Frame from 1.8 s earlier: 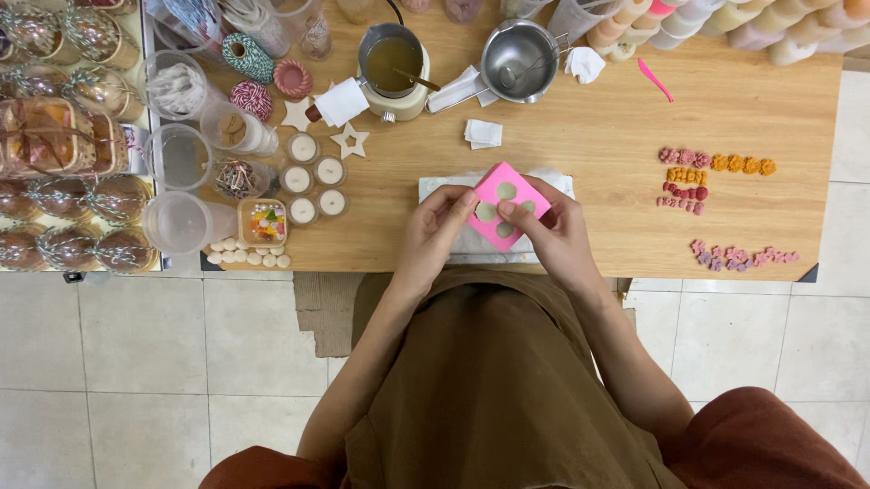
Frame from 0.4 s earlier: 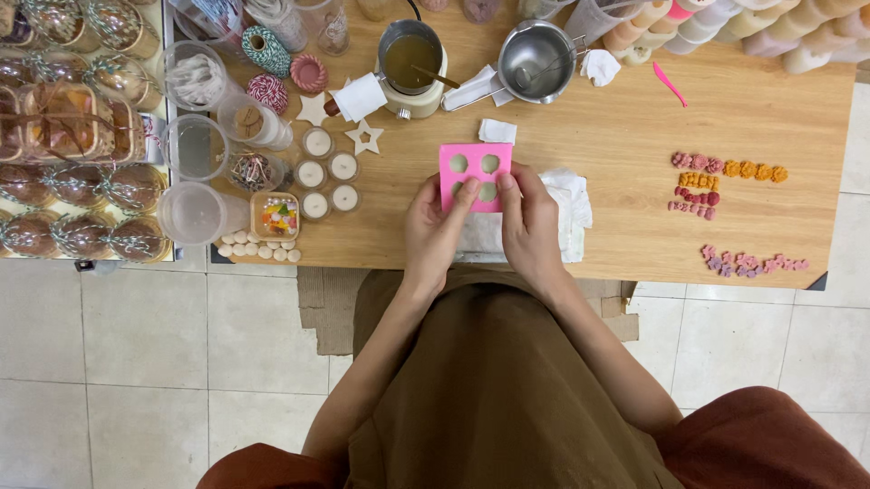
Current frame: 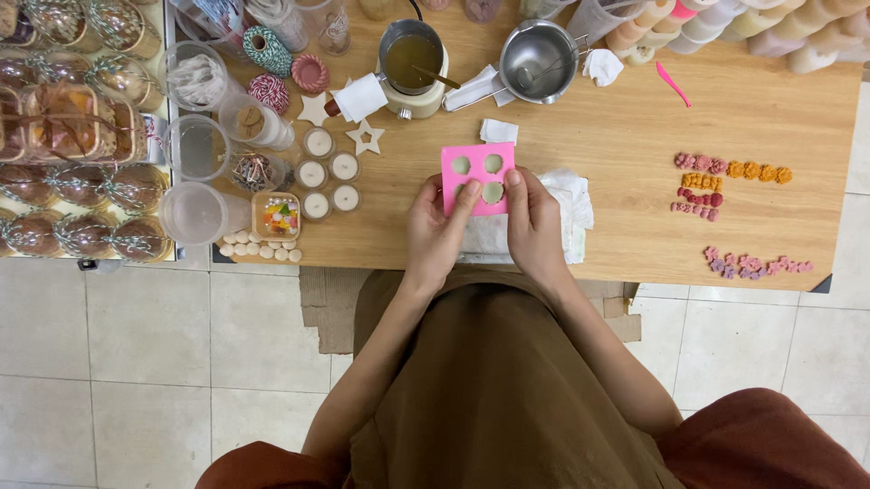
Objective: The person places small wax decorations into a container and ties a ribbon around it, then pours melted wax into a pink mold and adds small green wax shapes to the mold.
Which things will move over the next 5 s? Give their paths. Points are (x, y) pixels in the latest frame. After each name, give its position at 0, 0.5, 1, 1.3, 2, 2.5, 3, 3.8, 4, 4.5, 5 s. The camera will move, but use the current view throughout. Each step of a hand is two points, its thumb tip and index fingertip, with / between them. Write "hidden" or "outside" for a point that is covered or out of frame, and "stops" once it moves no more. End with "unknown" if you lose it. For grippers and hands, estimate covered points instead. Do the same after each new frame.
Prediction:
pink silicone mold: (477, 178) (487, 196) (500, 193) (499, 202) (494, 204) (492, 206) (484, 195) (495, 211) (502, 222) (542, 229) (567, 250)
small green wax shape: hidden hidden hidden (489, 190) (486, 196) (486, 198) (476, 184) (539, 195) (559, 203) (721, 239) (753, 210)
small green wax shape: hidden hidden hidden hidden hidden hidden hidden (509, 203) (517, 216) (556, 223) (579, 245)
small green wax shape: hidden hidden hidden hidden hidden hidden hidden (503, 226) (511, 237) (549, 245) (574, 266)
left hand: (474, 186)/(472, 177) (482, 177)/(477, 171) (484, 176)/(481, 179) (477, 174)/(487, 179) (471, 169)/(485, 187) (473, 166)/(489, 189) (462, 166)/(473, 178) (478, 189)/(475, 198) (488, 200)/(485, 209) (524, 203)/(522, 217) (551, 226)/(552, 237)
right hand: (514, 174)/(494, 178) (533, 161)/(505, 154) (505, 181)/(493, 172) (505, 186)/(497, 174) (502, 190)/(499, 177) (501, 188)/(495, 185) (492, 192)/(506, 151) (533, 214)/(536, 185) (548, 221)/(554, 191) (702, 244)/(717, 234) (741, 204)/(746, 202)

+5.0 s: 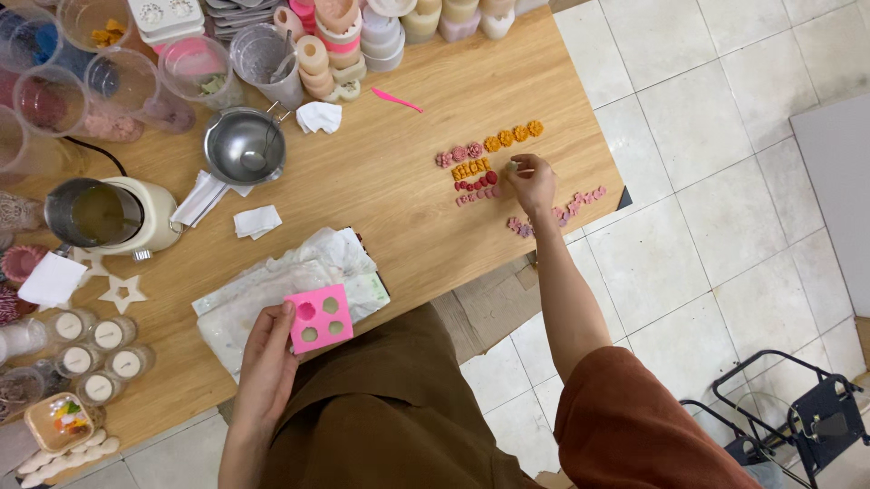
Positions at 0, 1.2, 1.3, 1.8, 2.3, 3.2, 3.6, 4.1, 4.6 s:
pink silicone mold: (319, 318) (272, 294) (255, 309) (221, 323) (222, 324) (217, 308) stops
small green wax shape: (513, 167) (483, 162) stops
small green wax shape: (330, 306) (224, 302) (212, 309) (150, 345) (141, 343) (123, 346) (118, 348) (130, 346) (126, 349)
small green wax shape: (336, 327) (293, 298) (277, 314) (244, 326) (245, 322) (223, 291) (221, 290) (227, 289) (228, 289)
left hand: (283, 308)/(298, 314) (236, 292)/(253, 282) (238, 294)/(246, 284) (202, 309)/(220, 295) (196, 316)/(217, 305) (183, 306)/(201, 289) (180, 299)/(209, 287) stops
right hand: (506, 163)/(512, 157) (280, 277)/(279, 279) (260, 286)/(264, 288) (218, 297)/(222, 295) (215, 294)/(229, 300) (198, 305)/(207, 291) (194, 309)/(204, 281) stops

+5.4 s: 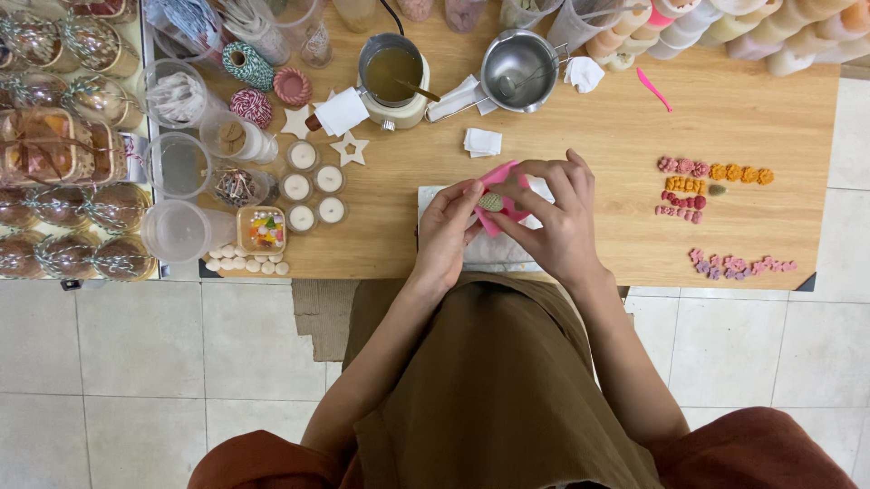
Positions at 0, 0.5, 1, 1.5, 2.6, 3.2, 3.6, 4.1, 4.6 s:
pink silicone mold: (502, 198) (503, 205) (502, 219) (501, 224) (516, 218) (493, 218) (490, 219) (491, 203) (490, 203)
small green wax shape: (491, 202) (545, 199) (742, 219) (709, 209) (712, 201) stops
small green wax shape: (508, 190) (509, 188) (507, 202) (504, 206) (505, 204) (484, 203) (485, 201) (478, 200) (471, 200)
left hand: (472, 189)/(475, 185) (474, 192)/(473, 193) (473, 209)/(475, 206) (475, 215)/(474, 213) (502, 213)/(493, 200) (472, 195)/(479, 194) (466, 192)/(476, 193) (461, 190)/(468, 195) (452, 186)/(471, 197)
right hand: (495, 217)/(501, 188) (539, 215)/(551, 192) (736, 217)/(750, 213) (705, 208)/(715, 204) (523, 201)/(523, 189) (500, 196)/(489, 193) (499, 189)/(489, 189) (483, 201)/(489, 184) (487, 199)/(488, 182)

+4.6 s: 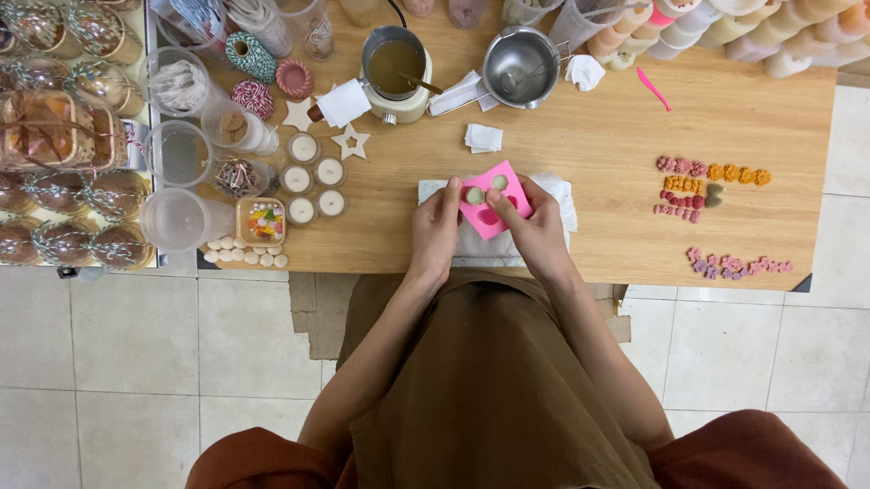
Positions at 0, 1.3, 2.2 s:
small green wax shape: (474, 196) (478, 206) (615, 191)
left hand: (456, 182)/(474, 193) (462, 186)/(482, 192) (472, 194)/(478, 204)
right hand: (491, 195)/(492, 178) (491, 202)/(504, 168) (603, 203)/(618, 177)

